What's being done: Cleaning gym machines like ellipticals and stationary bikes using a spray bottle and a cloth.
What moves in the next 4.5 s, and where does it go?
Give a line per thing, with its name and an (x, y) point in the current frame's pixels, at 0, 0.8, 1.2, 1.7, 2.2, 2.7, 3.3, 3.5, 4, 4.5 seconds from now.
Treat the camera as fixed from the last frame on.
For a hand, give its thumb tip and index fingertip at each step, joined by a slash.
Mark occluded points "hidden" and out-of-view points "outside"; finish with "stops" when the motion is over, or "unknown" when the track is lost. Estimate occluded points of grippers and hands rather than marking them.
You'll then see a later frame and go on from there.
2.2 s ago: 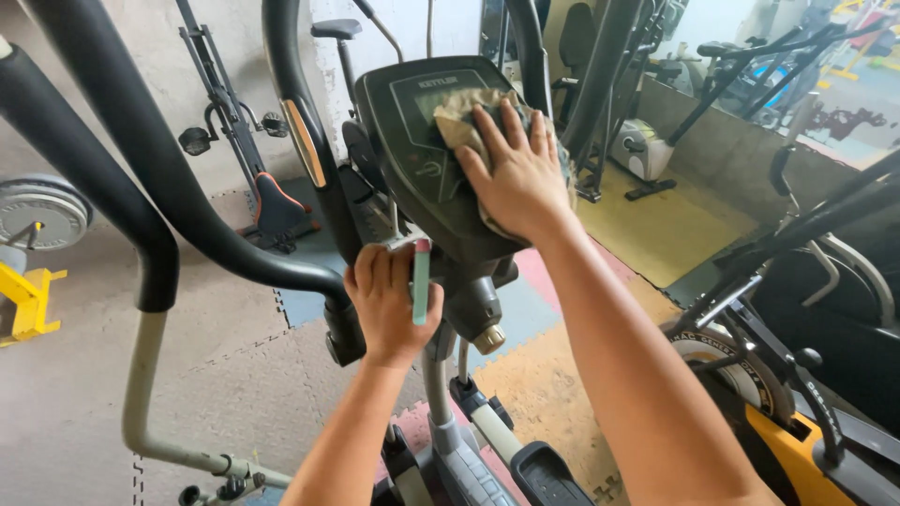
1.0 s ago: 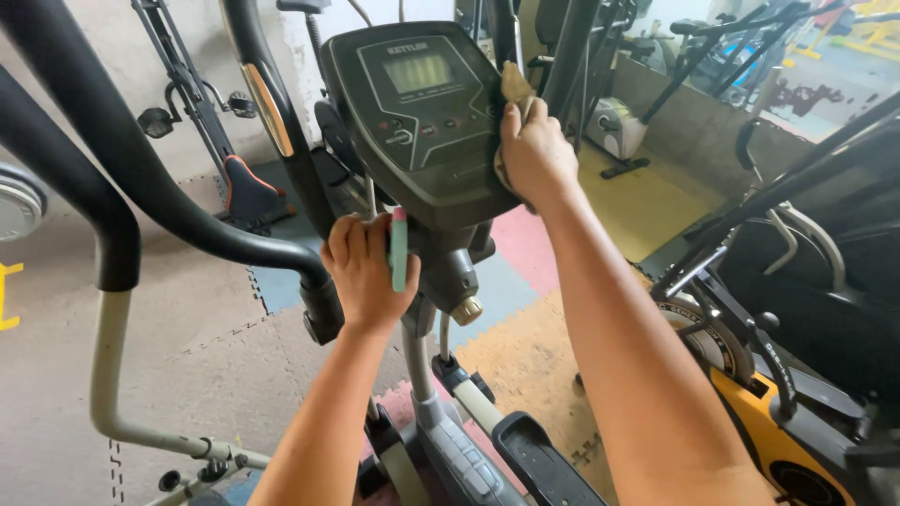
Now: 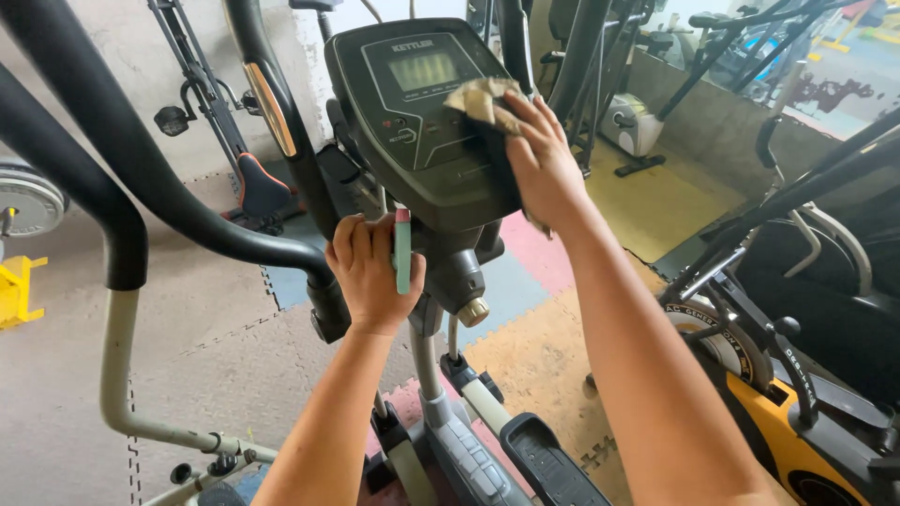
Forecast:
beige and dark blue cleaning cloth: (489, 119) (434, 140) (404, 63) (422, 138) (470, 196) (500, 242) (499, 245) (527, 233) (495, 239) (492, 262)
spray bottle with teal and pink trigger head: (402, 254) (393, 252) (407, 262) (406, 256) (404, 250) (401, 256) (403, 266) (406, 265) (407, 262) (377, 271)
left hand: (410, 248)/(396, 219) (400, 247)/(390, 216) (413, 250)/(393, 221) (427, 258)/(393, 209) (415, 250)/(394, 222) (412, 251)/(391, 214) (414, 254)/(394, 221) (417, 258)/(399, 223) (416, 255)/(394, 220) (392, 260)/(383, 227)
right hand: (517, 140)/(496, 106) (445, 183)/(428, 139) (390, 86)/(380, 40) (349, 180)/(344, 162) (446, 247)/(422, 224) (485, 250)/(481, 232) (473, 216)/(483, 172) (481, 205)/(482, 163) (486, 245)/(475, 198) (498, 288)/(493, 236)

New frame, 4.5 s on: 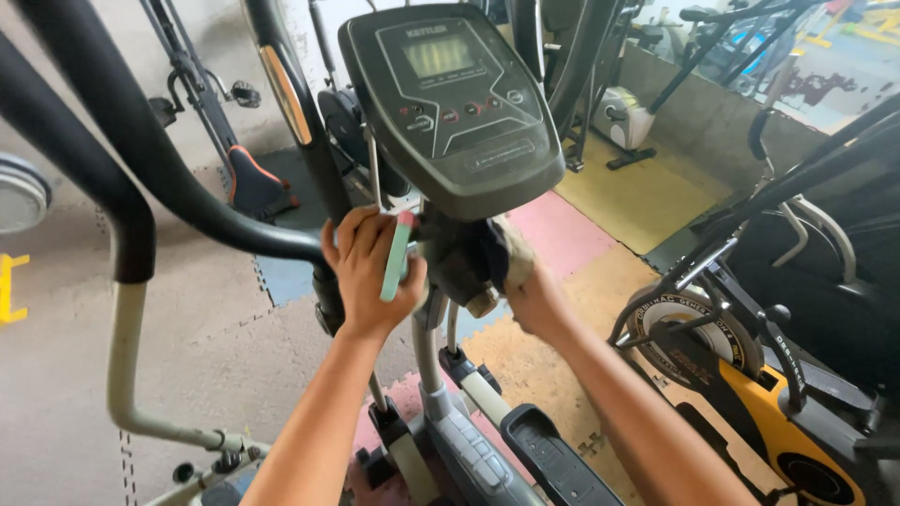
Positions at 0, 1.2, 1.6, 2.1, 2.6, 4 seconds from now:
beige and dark blue cleaning cloth: (503, 253) (375, 198) (371, 188) (464, 275) (462, 246) (478, 300)
spray bottle with teal and pink trigger head: (395, 260) (304, 275) (321, 274) (356, 277) (412, 262) (397, 251)
left hand: (409, 250)/(402, 217) (314, 252)/(307, 182) (329, 244)/(333, 186) (369, 268)/(378, 239) (417, 275)/(402, 247) (401, 260)/(401, 240)
right hand: (509, 279)/(506, 227) (340, 248)/(342, 220) (360, 245)/(356, 205) (487, 284)/(484, 266) (434, 291)/(466, 238) (471, 280)/(476, 281)

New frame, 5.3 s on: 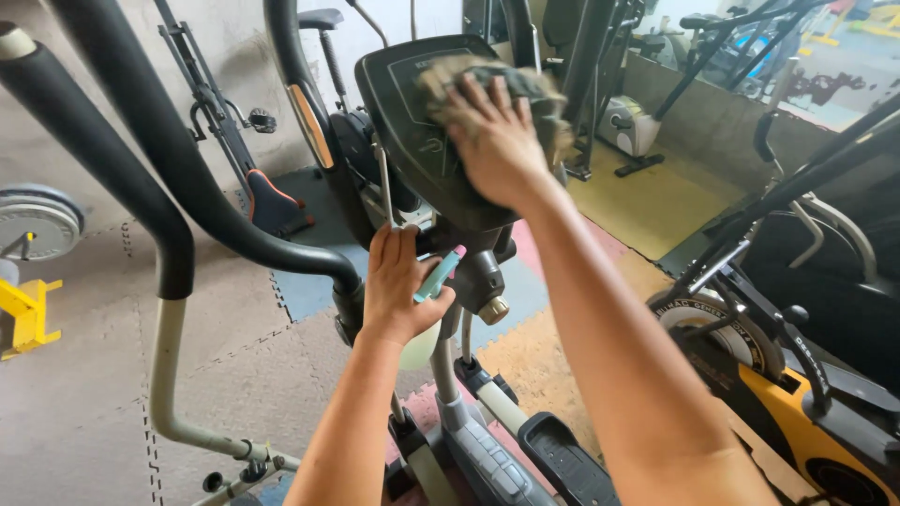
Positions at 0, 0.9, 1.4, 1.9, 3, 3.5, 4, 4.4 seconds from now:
beige and dark blue cleaning cloth: (499, 96) (556, 185) (567, 180) (502, 259) (487, 253) (496, 261) (497, 285) (491, 346)
left hand: (444, 283)/(442, 265) (445, 285)/(448, 266) (450, 287)/(444, 267) (449, 283)/(459, 253) (443, 289)/(439, 269) (445, 290)/(444, 269) (439, 289)/(450, 263) (440, 296)/(444, 270)
right hand: (455, 127)/(442, 98) (543, 232)/(552, 191) (571, 191)/(573, 156) (470, 305)/(481, 258) (484, 261)/(502, 205) (458, 314)/(492, 256) (468, 305)/(486, 247) (518, 301)/(461, 307)

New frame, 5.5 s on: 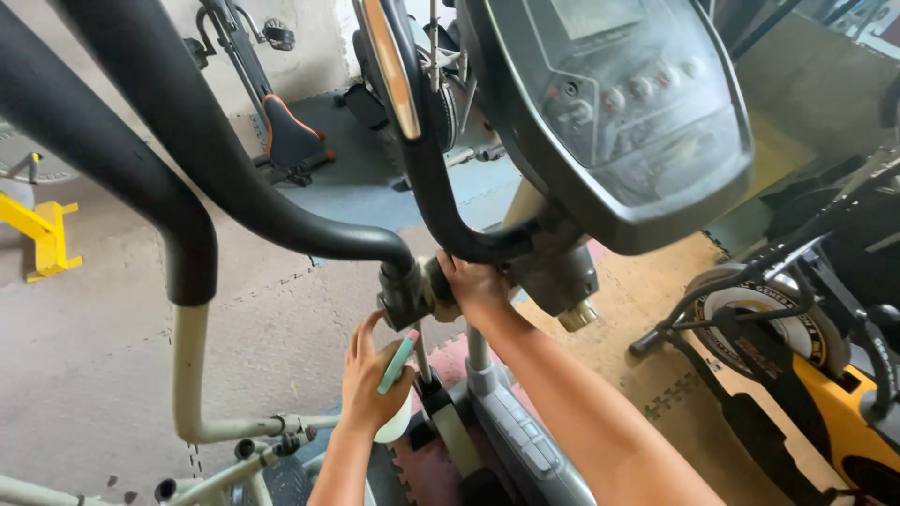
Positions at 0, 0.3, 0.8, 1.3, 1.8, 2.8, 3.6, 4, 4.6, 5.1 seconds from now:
beige and dark blue cleaning cloth: (440, 285) (434, 287) (421, 284) (431, 263) (278, 253) (415, 269) (606, 277) (559, 333) (586, 366) outside
spray bottle with teal and pink trigger head: (395, 374) (400, 356) (398, 334) (403, 326) (405, 339) (406, 338) (541, 387) (551, 358) (516, 334) outside
left hand: (408, 370)/(413, 337) (410, 354)/(415, 329) (402, 337)/(425, 315) (408, 331)/(423, 304) (413, 342)/(412, 343) (419, 345)/(413, 335) (556, 370)/(573, 335) (564, 363)/(562, 343) (521, 332)/(512, 334) outside/(564, 505)
right hand: (457, 271)/(441, 243) (438, 265)/(440, 255) (434, 272)/(433, 266) (432, 289)/(430, 247) (286, 298)/(275, 240) (412, 298)/(429, 273) (593, 313)/(610, 258) (583, 362)/(556, 325) (597, 386)/(587, 365) outside

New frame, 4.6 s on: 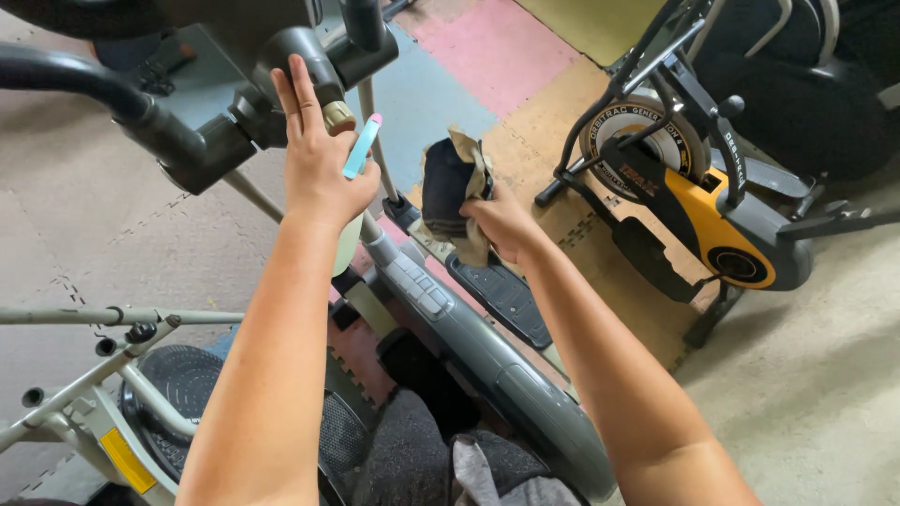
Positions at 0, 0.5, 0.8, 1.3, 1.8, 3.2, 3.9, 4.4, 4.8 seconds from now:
beige and dark blue cleaning cloth: (454, 190) (516, 354) (536, 388) (470, 313) (484, 325) (427, 265) (428, 317) (545, 361) (513, 327)
spray bottle with teal and pink trigger head: (359, 157) (421, 342) (457, 388) (437, 364) (432, 355) (402, 330) (419, 330) (477, 352) (501, 355)
left hand: (361, 153)/(357, 159) (435, 337)/(439, 312) (466, 390)/(472, 363) (444, 369)/(451, 345) (440, 357)/(443, 337) (407, 328)/(409, 313) (425, 331)/(430, 315) (485, 358)/(493, 340) (510, 360)/(520, 348)
right hand: (462, 206)/(459, 190) (519, 358)/(516, 351) (517, 423)/(526, 382) (458, 338)/(451, 309) (478, 352)/(473, 322) (397, 280)/(413, 255) (438, 345)/(430, 335) (541, 389)/(537, 364) (528, 337)/(520, 335)

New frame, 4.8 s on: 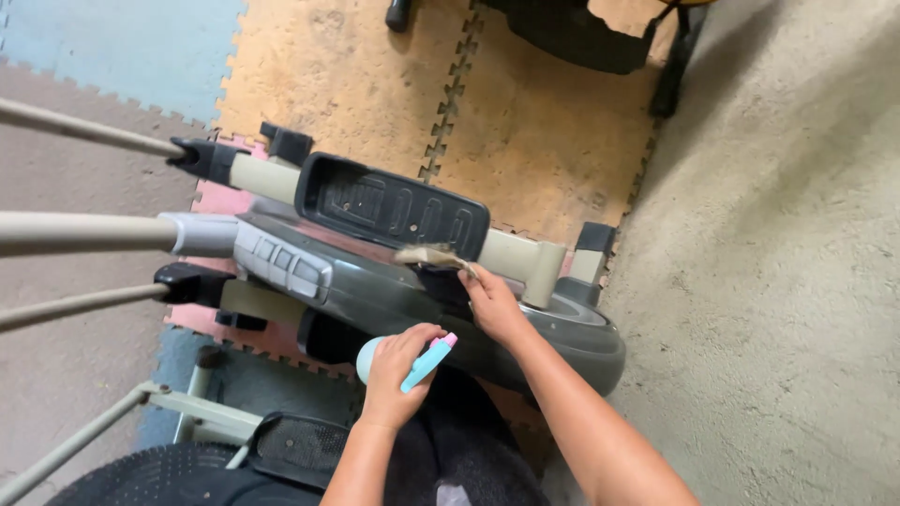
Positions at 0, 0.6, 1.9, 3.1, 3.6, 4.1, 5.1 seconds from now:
beige and dark blue cleaning cloth: (439, 273) (535, 266) (456, 198) (424, 210) (366, 186) (494, 221) (131, 299)
spray bottle with teal and pink trigger head: (415, 363) (410, 352) (353, 309) (332, 317) (317, 317) (321, 343) (74, 452)
left hand: (434, 359)/(439, 332) (428, 349)/(433, 321) (362, 308)/(357, 285) (348, 315)/(343, 284) (332, 316)/(326, 283) (343, 342)/(337, 306) (88, 426)/(30, 394)
right hand: (465, 276)/(457, 276) (539, 301)/(530, 284) (440, 240)/(428, 208) (422, 244)/(415, 224) (373, 212)/(353, 196) (508, 261)/(490, 234) (127, 272)/(165, 283)

